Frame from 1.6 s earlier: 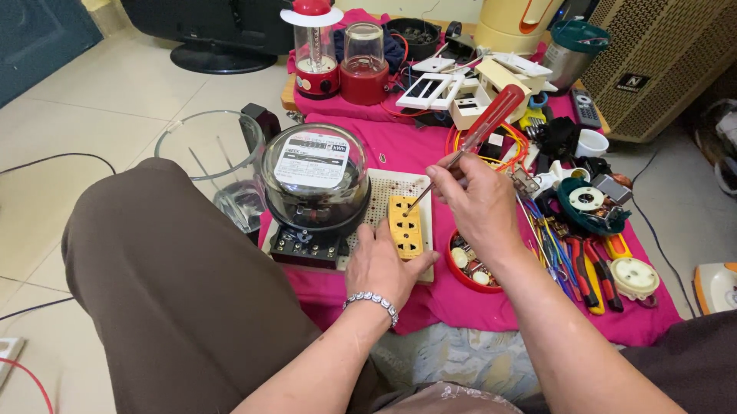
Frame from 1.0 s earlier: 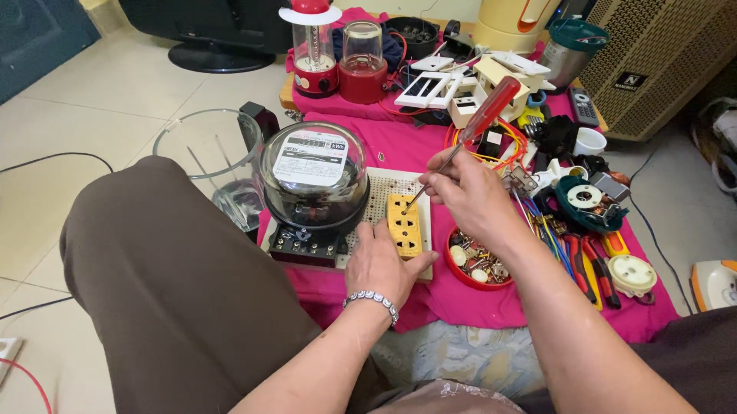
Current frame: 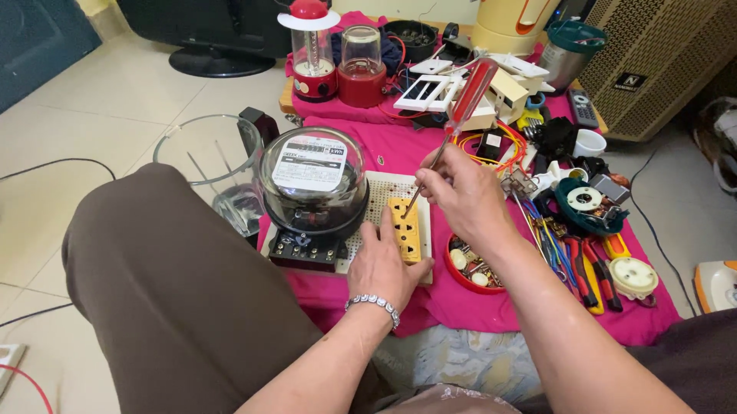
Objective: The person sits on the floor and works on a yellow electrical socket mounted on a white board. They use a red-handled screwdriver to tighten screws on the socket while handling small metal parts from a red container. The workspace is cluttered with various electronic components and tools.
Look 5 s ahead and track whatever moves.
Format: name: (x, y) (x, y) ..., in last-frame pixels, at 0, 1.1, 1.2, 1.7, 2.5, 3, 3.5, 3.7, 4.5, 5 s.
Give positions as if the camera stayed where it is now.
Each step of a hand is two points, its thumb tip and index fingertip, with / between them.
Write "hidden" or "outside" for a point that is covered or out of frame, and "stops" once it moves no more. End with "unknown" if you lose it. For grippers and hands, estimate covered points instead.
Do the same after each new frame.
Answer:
red-handled screwdriver: (450, 136) (447, 159) (448, 160) (444, 159) (431, 151) (430, 158) (426, 161) stops
left hand: (429, 263)/(382, 207) (409, 269)/(381, 227) (409, 269)/(382, 226) (411, 271)/(381, 227) (417, 238)/(410, 226) (412, 232)/(409, 228) stops
right hand: (423, 175)/(423, 169) (419, 199)/(421, 196) (419, 198)/(428, 200) (422, 207)/(413, 197) (408, 205)/(421, 205) (424, 170)/(417, 123) (402, 172)/(420, 159) (417, 170)/(411, 137) (407, 171)/(414, 161) (404, 119)/(419, 61)

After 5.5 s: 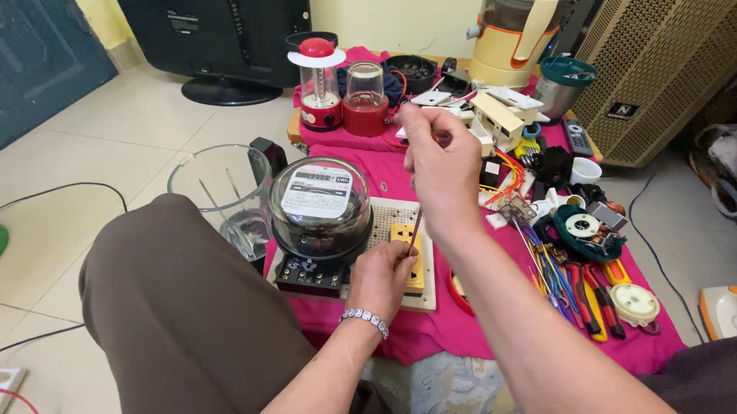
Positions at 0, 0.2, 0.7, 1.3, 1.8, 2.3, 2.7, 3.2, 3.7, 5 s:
red-handled screwdriver: (425, 193) (423, 194) (416, 195) (427, 195) (421, 206) (448, 205) (452, 193) (458, 189) (454, 187) (418, 174)
left hand: (414, 262)/(416, 259) (412, 264)/(415, 260) (414, 263)/(416, 261) (416, 265)/(417, 261) (436, 292)/(391, 239) (430, 289)/(382, 247) (424, 286)/(382, 250) (431, 278)/(383, 247) (430, 278)/(383, 246) (415, 234)/(410, 236)
right hand: (409, 105)/(402, 124) (394, 143)/(381, 104) (379, 124)/(367, 128) (416, 113)/(395, 121) (386, 138)/(383, 145) (446, 133)/(436, 138) (443, 115)/(430, 123) (478, 107)/(458, 121) (474, 106)/(460, 117) (400, 160)/(407, 152)

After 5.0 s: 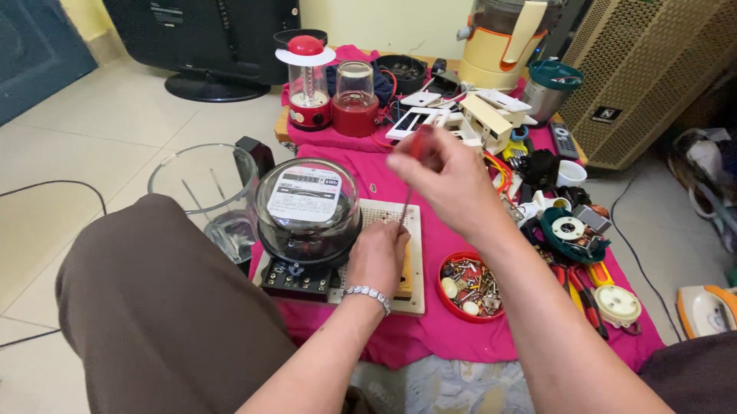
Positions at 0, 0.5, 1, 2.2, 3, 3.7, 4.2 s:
red-handled screwdriver: (411, 178) (409, 179) (414, 176) (417, 166) (422, 167) (419, 184) (432, 182)
yellow electrical socket: (402, 263) (402, 265) (405, 264) (408, 281) (405, 248) (398, 257) (399, 259)
left hand: (407, 237)/(402, 239) (402, 242)/(404, 239) (405, 240)/(406, 239) (425, 208)/(420, 202) (415, 242)/(406, 211) (419, 273)/(381, 234) (419, 275)/(384, 234)
right hand: (393, 164)/(400, 156) (400, 182)/(404, 147) (405, 182)/(412, 146) (394, 176)/(402, 160) (404, 102)/(389, 118) (420, 103)/(403, 123) (426, 96)/(406, 115)

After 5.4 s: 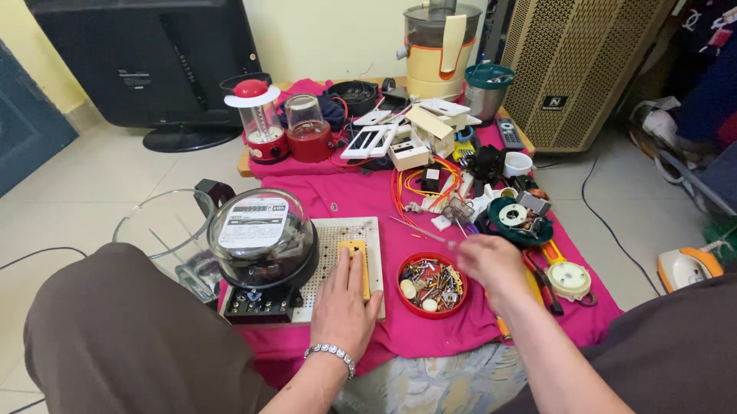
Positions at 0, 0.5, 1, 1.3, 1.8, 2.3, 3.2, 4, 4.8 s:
red-handled screwdriver: (443, 240) (438, 260) stops
left hand: (377, 295)/(355, 254) (380, 293)/(357, 252) (374, 278)/(353, 248) (371, 281)/(353, 248) (374, 279)/(353, 247) stops
right hand: (466, 245)/(466, 240) (437, 272)/(447, 261) (440, 269)/(448, 259) (434, 270)/(446, 253) stops

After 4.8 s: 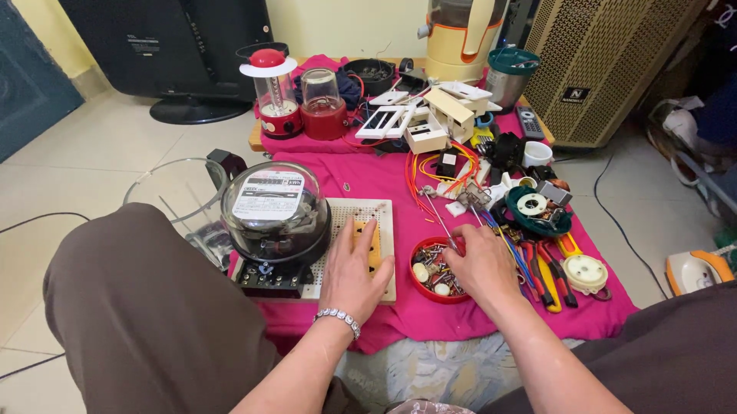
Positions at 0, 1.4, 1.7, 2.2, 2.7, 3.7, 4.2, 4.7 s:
red-handled screwdriver: (453, 244) (439, 235) (445, 241) stops
white perforated board with electric meter: (316, 250) (316, 250) (316, 250) (316, 247) (321, 246) (350, 229) (343, 229) (336, 237)
yellow electrical socket: (366, 248) (366, 248) (366, 248) (356, 243) (354, 250) (363, 245) (348, 248) (336, 259)
left hand: (392, 258)/(372, 218) (385, 280)/(363, 225) (382, 278)/(371, 226) (372, 267)/(363, 222) (365, 278)/(362, 230) (344, 238)/(326, 213) (309, 240)/(307, 255) (303, 246)/(294, 262)
right hand: (448, 252)/(455, 237) (421, 255)/(423, 244) (392, 226)/(397, 218) (369, 203)/(350, 220) (381, 211)/(362, 219) (405, 223)/(378, 222) (370, 231)/(362, 249) (403, 234)/(393, 264)

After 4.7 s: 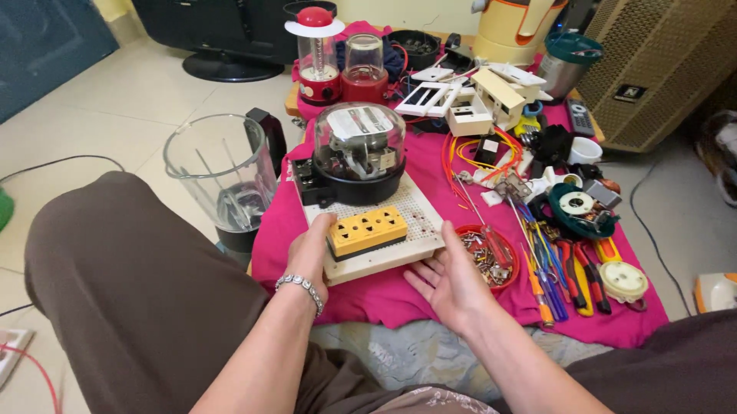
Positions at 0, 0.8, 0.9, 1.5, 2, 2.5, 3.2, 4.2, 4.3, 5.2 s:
yellow electrical socket: (367, 231) (363, 229) (361, 229) (364, 229) (364, 227) (364, 229) (365, 229) (352, 233) (351, 234) (343, 233)
left hand: (339, 213)/(324, 229) (331, 209)/(313, 227) (331, 208)/(313, 226) (335, 208)/(317, 227) (330, 203)/(314, 225) (324, 203)/(316, 227) (337, 205)/(323, 227) (320, 211)/(321, 227) (323, 211)/(319, 231) (323, 210)/(308, 211)
right hand: (447, 212)/(425, 243) (455, 219)/(420, 229) (458, 221)/(423, 230) (444, 220)/(407, 229) (437, 212)/(398, 222) (420, 216)/(392, 224) (411, 216)/(376, 224) (464, 229)/(424, 256) (459, 232)/(426, 254) (421, 226)/(420, 247)

